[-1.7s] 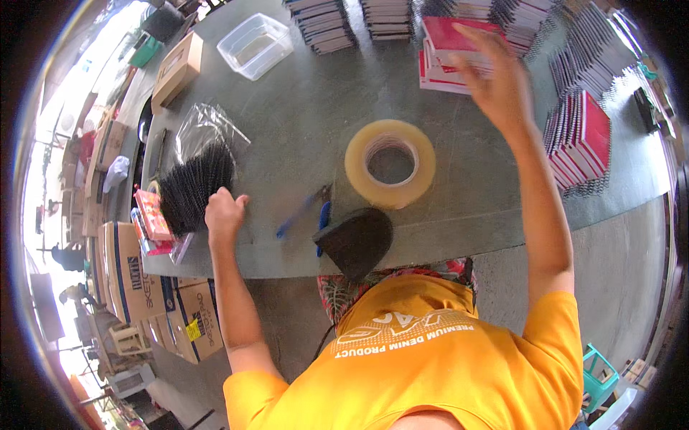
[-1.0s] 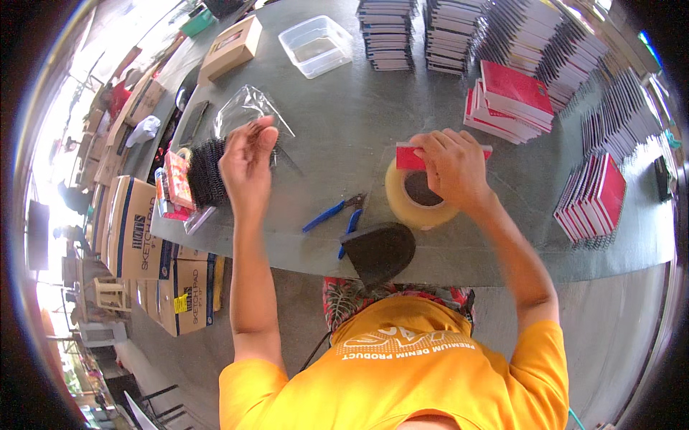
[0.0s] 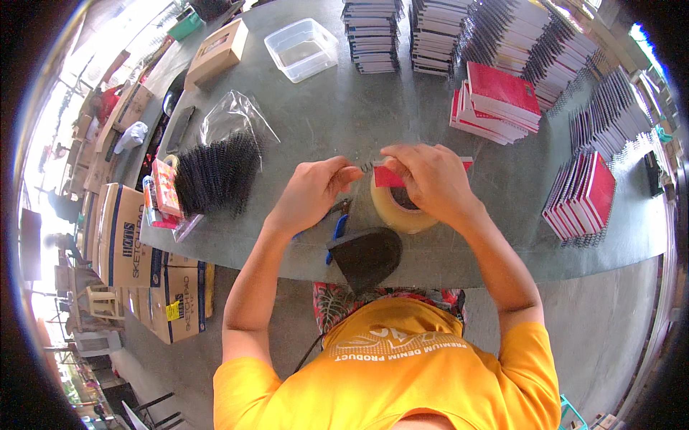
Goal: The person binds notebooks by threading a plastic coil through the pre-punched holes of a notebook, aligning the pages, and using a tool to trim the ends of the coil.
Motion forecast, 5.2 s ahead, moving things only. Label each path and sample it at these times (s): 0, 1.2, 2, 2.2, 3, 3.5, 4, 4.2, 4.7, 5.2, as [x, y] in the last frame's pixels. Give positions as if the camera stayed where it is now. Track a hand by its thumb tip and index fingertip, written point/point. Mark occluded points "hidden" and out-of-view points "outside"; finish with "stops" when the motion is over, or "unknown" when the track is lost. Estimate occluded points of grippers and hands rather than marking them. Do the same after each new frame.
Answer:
black rubber pad: [367, 257] [367, 143] [409, 144] [414, 137] [349, 246] [362, 251] stops
red notebook: [420, 171] [423, 166] [425, 169] [428, 169] [411, 162] [387, 155] [384, 153] [387, 153] [413, 164] [511, 148]
black plastic spiral coil: [350, 172] [384, 155] [412, 158] [421, 163] [401, 149] [386, 145] [384, 145] [388, 145] [375, 153] [489, 127]
left hand: [352, 174]/[352, 161] [350, 128]/[355, 95] [402, 137]/[407, 109] [403, 136]/[410, 116] [366, 189]/[378, 171] [447, 172]/[454, 158] [445, 172]/[454, 163] [445, 171]/[453, 160] [439, 171]/[441, 162] [395, 132]/[408, 106]
right hand: [391, 170]/[388, 159] [428, 171]/[424, 157] [414, 179]/[409, 157] [414, 179]/[405, 160] [421, 167]/[412, 150] [420, 172]/[416, 168] [419, 174]/[414, 168] [419, 173]/[414, 165] [412, 171]/[409, 161] [498, 160]/[497, 124]

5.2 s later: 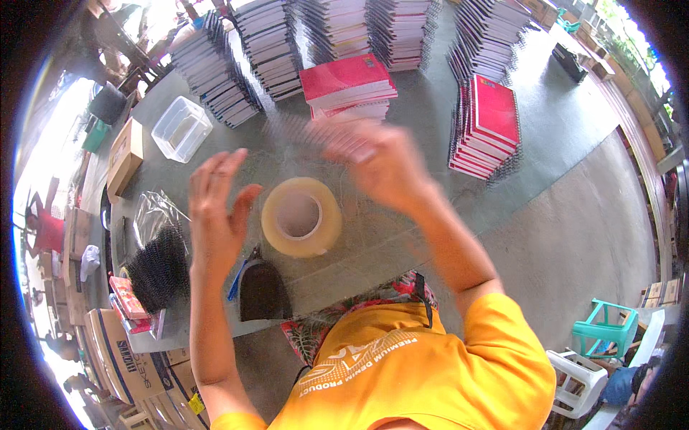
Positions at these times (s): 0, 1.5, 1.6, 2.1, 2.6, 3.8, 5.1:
black rubber pad: [263, 292] [263, 292] [263, 292] [263, 292] [263, 292] [263, 292] [211, 208]
red notebook: [339, 140] [490, 110] stops
red notebook: [343, 76] [336, 81] [317, 125] [287, 206] [275, 209] [276, 209] [292, 196]
black plastic spiral coil: hidden hidden hidden hidden [190, 229] [234, 232] [259, 198]
left hand: [243, 184]/[239, 158] [174, 265]/[164, 268] [179, 268]/[171, 277] [147, 253]/[148, 259] [186, 226]/[170, 206] [239, 236]/[228, 219] [202, 204]/[187, 182]
right hand: [344, 155]/[323, 124] [346, 107]/[327, 95] [322, 135]/[301, 126] [283, 206]/[269, 202] [264, 207]/[261, 199] [262, 212]/[252, 205] [293, 195]/[286, 178]

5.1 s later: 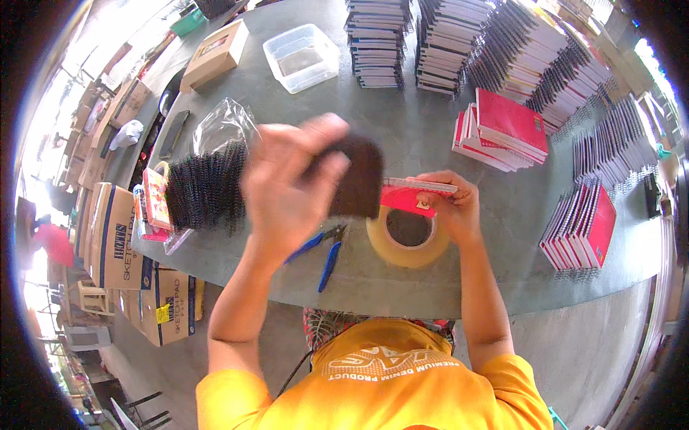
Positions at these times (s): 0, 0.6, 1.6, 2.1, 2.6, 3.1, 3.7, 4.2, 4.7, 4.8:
black rubber pad: [351, 175] [389, 214] [293, 159] [299, 164] stops
red notebook: [415, 198] [421, 191] [369, 197] [398, 207] [415, 202] [380, 193] [378, 191] [398, 212] [471, 199] [560, 181]
black plastic spiral coil: [379, 181] [361, 162] [357, 188] [396, 189] [414, 190] [385, 186] [380, 184] [376, 204] [493, 199] [536, 166]
left hand: [336, 162]/[338, 129] [369, 183]/[382, 162] [290, 132]/[282, 114] [392, 200]/[394, 183] [422, 205]/[427, 185] [450, 220]/[453, 202] [444, 218]/[446, 205] [441, 219]/[439, 211] [472, 209]/[474, 189] [464, 198]/[469, 179]
right hand: [416, 198]/[418, 177] [409, 202]/[402, 182] [406, 200]/[392, 186] [413, 205]/[406, 186] [431, 206]/[427, 191] [433, 211]/[430, 201] [430, 212]/[428, 201] [427, 213]/[425, 198] [498, 202]/[514, 175] [578, 196]/[591, 174]

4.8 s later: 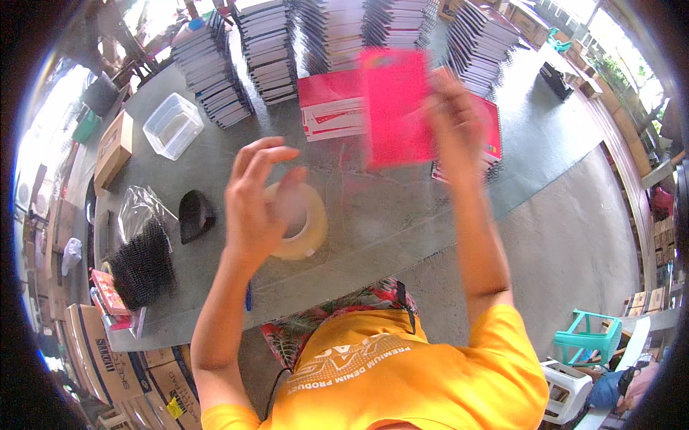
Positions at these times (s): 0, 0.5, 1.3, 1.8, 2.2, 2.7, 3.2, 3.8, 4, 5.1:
black rubber pad: [196, 216] [196, 216] [196, 216] [196, 216] [196, 216] [196, 216] [196, 216] [167, 199] [102, 190] [227, 193]
red notebook: [398, 107] [481, 120] stops
red notebook: [332, 87] [332, 87] [334, 86] [278, 186] [260, 197] [259, 208] [259, 205] [272, 201] [271, 196] [272, 194]
black plastic spiral coil: [364, 110] [461, 115] hidden hidden hidden hidden hidden hidden hidden hidden
black plastic spiral coil: hidden hidden hidden hidden hidden [230, 217] [222, 226] [227, 216] [213, 204] [256, 194]
left hand: [294, 173]/[288, 156] [248, 204]/[243, 196] [164, 257]/[156, 263] [99, 246]/[97, 238] [230, 242]/[230, 220] [235, 217]/[228, 209] [224, 230]/[219, 221] [151, 211]/[139, 194] [83, 194]/[70, 191] [222, 196]/[220, 172]
right hand: [420, 109]/[428, 82] [497, 122]/[499, 109] [335, 104]/[324, 91] [255, 206]/[256, 196] [247, 201]/[243, 193] [266, 208]/[248, 203] [245, 211]/[240, 199] [296, 195]/[294, 185] [298, 191]/[295, 183] [285, 201]/[276, 191]

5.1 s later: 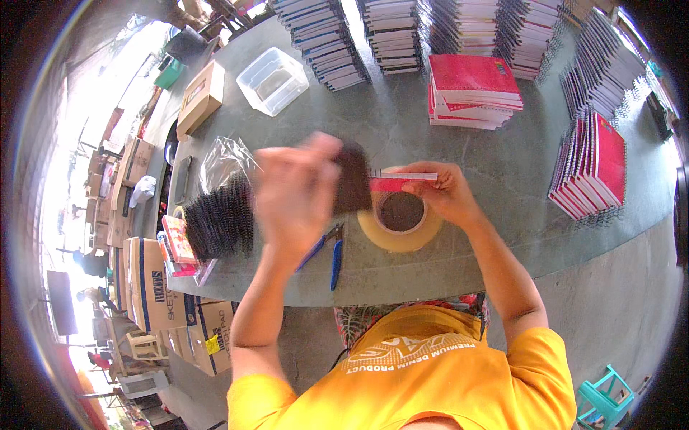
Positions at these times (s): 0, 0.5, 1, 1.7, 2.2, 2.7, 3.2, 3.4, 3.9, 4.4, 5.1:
black rubber pad: [350, 177] [378, 184] [279, 164] [290, 180] stops
red notebook: [396, 183] [406, 184] [391, 186] [388, 182] [374, 188] [636, 123] [610, 152] [610, 158] stops
red notebook: [474, 74] [474, 74] [474, 74] [474, 74] [474, 74] [474, 74] [474, 74] [474, 74] [475, 78] [396, 180] [372, 191]
black plastic spiral coil: [371, 173] [394, 176] [377, 185] [370, 176] [350, 185] [632, 123] [590, 141] hidden hidden hidden hidden
left hand: [338, 174]/[341, 148] [347, 167]/[349, 146] [267, 156]/[252, 143] [413, 185]/[411, 171] [417, 185]/[421, 170] [326, 176]/[315, 154] [327, 189]/[321, 173] [272, 199]/[264, 190] [253, 212]/[240, 212] [242, 218]/[234, 226] [199, 201]/[193, 191]
right hand: [402, 187]/[393, 173] [398, 192]/[388, 175] [400, 192]/[388, 174] [398, 189]/[393, 187] [398, 189]/[390, 179] [625, 155]/[635, 128] [583, 170]/[593, 147] [570, 159]/[580, 134] [475, 105]/[459, 82] [395, 185]/[374, 175] [358, 191]/[350, 181]

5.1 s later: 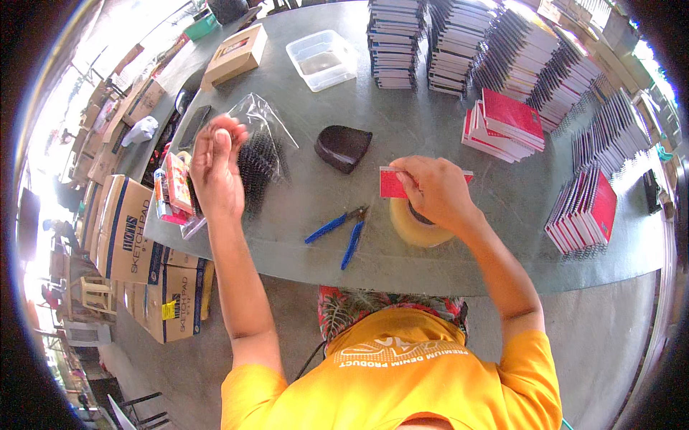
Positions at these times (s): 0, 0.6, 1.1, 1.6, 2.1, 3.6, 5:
black rubber pad: [343, 147] [343, 147] [343, 147] [343, 147] [343, 147] [401, 191] [425, 193]
red notebook: [415, 182] [420, 184] [421, 185] [422, 186] [418, 186] [441, 178] [448, 186]
black plastic spiral coil: [250, 145] [366, 193] [352, 189] [341, 219] [354, 189] [394, 149] hidden
left hand: [243, 135]/[241, 123] [372, 182]/[368, 174] [366, 189]/[363, 179] [372, 191]/[370, 189] [362, 185]/[357, 175] [395, 166]/[404, 151] [431, 189]/[440, 176]
right hand: [403, 178]/[395, 167] [406, 179]/[398, 170] [400, 187]/[392, 176] [399, 194]/[385, 179] [395, 186]/[394, 178] [430, 186]/[424, 172] [426, 190]/[418, 173]

